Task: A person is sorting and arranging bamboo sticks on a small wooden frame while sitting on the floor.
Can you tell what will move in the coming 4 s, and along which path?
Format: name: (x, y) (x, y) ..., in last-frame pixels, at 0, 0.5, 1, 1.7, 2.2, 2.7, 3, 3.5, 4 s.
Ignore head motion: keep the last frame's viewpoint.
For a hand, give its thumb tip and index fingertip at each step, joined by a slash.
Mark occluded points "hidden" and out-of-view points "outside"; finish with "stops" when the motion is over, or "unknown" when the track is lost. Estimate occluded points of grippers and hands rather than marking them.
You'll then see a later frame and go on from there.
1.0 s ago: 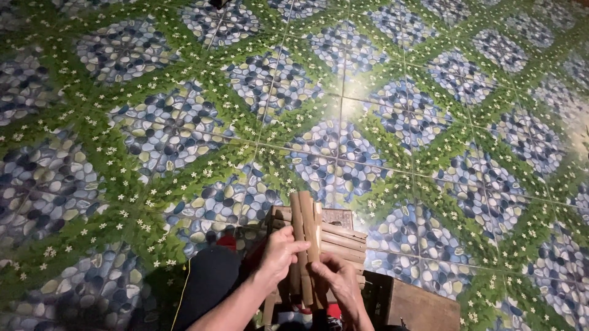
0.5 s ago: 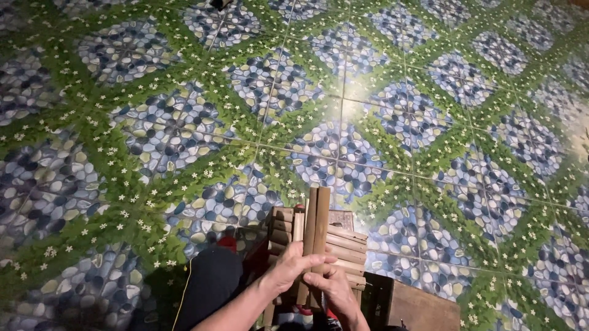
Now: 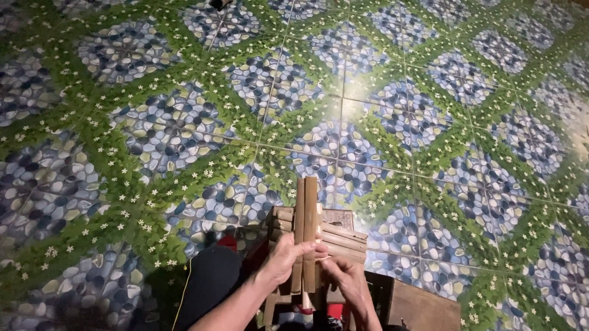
bunch of flat bamboo slats: (305, 235) (303, 234) (305, 239) (309, 245) (311, 248) (312, 250) (311, 251) (311, 250) (320, 260)
dark bamboo slat: (318, 248) (320, 250) (329, 250) (326, 251) (329, 250) (328, 252) (327, 252) (326, 251) (333, 266)
left hand: (317, 245)/(322, 250) (316, 243)/(315, 237) (315, 245)/(292, 236) (318, 251)/(295, 242) (322, 255)/(299, 244) (323, 258)/(298, 245) (324, 265)/(298, 247) (324, 262)/(297, 245) (329, 278)/(331, 266)
right hand: (323, 261)/(320, 273) (313, 263)/(326, 249) (326, 253)/(326, 253) (319, 255)/(323, 243) (328, 255)/(330, 245) (327, 255)/(329, 249) (327, 255)/(329, 248) (326, 254)/(330, 247) (319, 257)/(318, 256)

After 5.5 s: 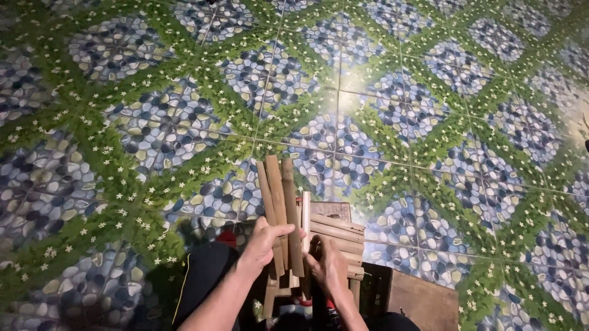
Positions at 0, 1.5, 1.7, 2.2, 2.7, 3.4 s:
bunch of flat bamboo slats: (275, 217) (306, 246) (305, 245) (303, 244) (260, 211) (283, 228)
dark bamboo slat: (293, 217) (319, 244) (319, 244) (316, 243) (272, 203) (293, 223)
pale bamboo slat: (306, 241) (329, 245) (328, 245) (327, 243) (285, 208) (304, 229)
narrow split bamboo stick: hidden hidden hidden hidden (297, 247) (329, 241)
left hand: (293, 226)/(278, 219) (319, 255)/(299, 243) (317, 255)/(301, 248) (318, 255)/(301, 248) (282, 222)/(292, 213) (305, 242)/(309, 232)
right hand: (304, 253)/(319, 235) (330, 242)/(331, 239) (329, 243)/(331, 239) (325, 244)/(329, 238) (302, 249)/(310, 238) (327, 238)/(319, 239)

